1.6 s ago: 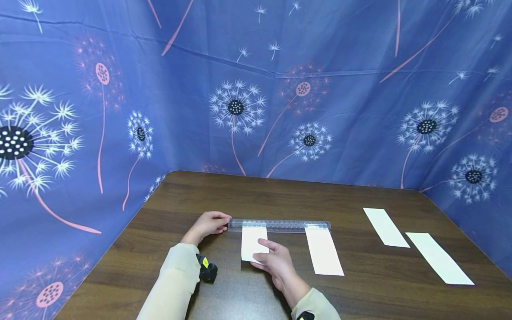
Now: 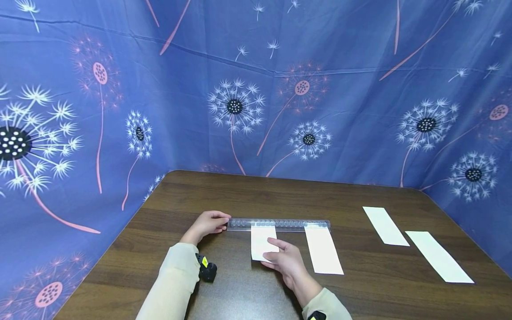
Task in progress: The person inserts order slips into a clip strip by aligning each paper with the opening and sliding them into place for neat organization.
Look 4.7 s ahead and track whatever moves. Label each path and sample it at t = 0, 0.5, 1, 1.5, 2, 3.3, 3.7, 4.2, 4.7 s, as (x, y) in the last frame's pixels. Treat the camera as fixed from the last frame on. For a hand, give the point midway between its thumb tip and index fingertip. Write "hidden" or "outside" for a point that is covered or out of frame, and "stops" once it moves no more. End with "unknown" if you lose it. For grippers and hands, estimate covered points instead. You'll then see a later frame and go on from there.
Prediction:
white paper slip: (264, 243) (268, 243) (271, 242) (274, 242) (277, 243) (285, 243) (288, 243) (291, 244) (292, 243)
right hand: (271, 251) (275, 251) (279, 251) (282, 251) (284, 251) (293, 251) (296, 251) (299, 251) (301, 251)

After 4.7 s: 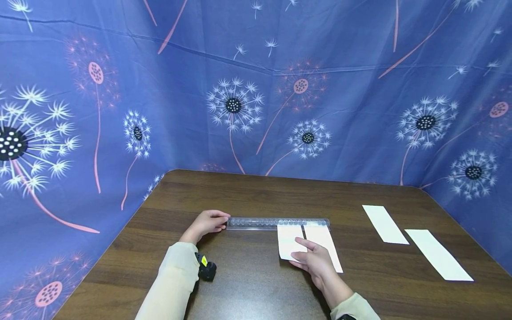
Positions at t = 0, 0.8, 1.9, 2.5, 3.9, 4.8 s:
right hand: (300, 250) (305, 250) (331, 249) (349, 250) (381, 246) (394, 244)

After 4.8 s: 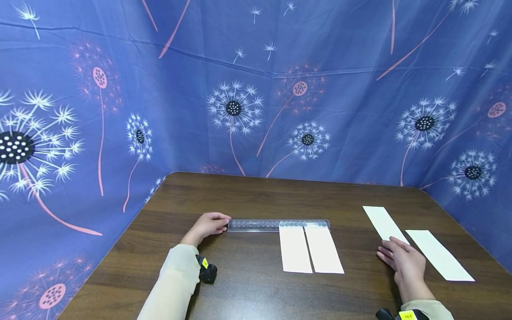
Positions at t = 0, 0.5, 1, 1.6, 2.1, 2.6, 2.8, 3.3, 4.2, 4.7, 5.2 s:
right hand: (394, 244) (400, 243) (408, 241) (407, 237) (403, 235) (398, 237) stops

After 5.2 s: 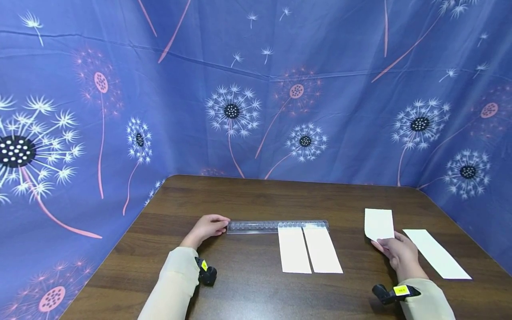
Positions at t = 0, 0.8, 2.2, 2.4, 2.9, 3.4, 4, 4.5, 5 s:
white paper slip: (379, 225) (375, 220) (359, 218) (357, 217) (352, 214) (347, 213) (340, 213) (335, 210) (329, 210)
right hand: (392, 238) (390, 234) (373, 232) (370, 230) (365, 228) (361, 227) (354, 226) (350, 223) (344, 223)

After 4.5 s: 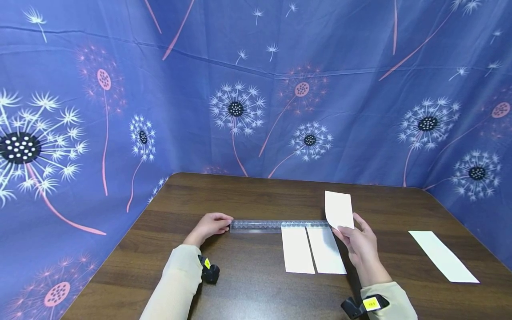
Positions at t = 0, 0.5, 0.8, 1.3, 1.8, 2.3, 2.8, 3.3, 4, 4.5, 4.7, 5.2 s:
white paper slip: (339, 211) (333, 211) (330, 211) (326, 212) (321, 214) (314, 215) (309, 216) (303, 217) (294, 220) (287, 222) (285, 223) (280, 225)
right hand: (355, 224) (349, 224) (346, 224) (343, 225) (337, 225) (329, 227) (323, 228) (317, 229) (307, 232) (300, 234) (298, 235) (293, 238)

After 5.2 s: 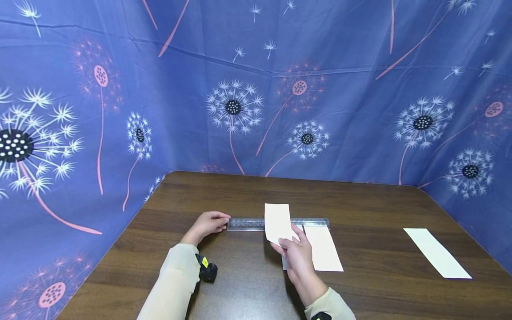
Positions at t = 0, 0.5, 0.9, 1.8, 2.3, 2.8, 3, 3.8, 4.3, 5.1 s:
white paper slip: (278, 223) (274, 226) (267, 228) (258, 232) (254, 235) (250, 238) (249, 240) (240, 246) stops
right hand: (290, 236) (286, 238) (281, 239) (272, 243) (267, 246) (263, 251) (262, 253) (253, 259) stops

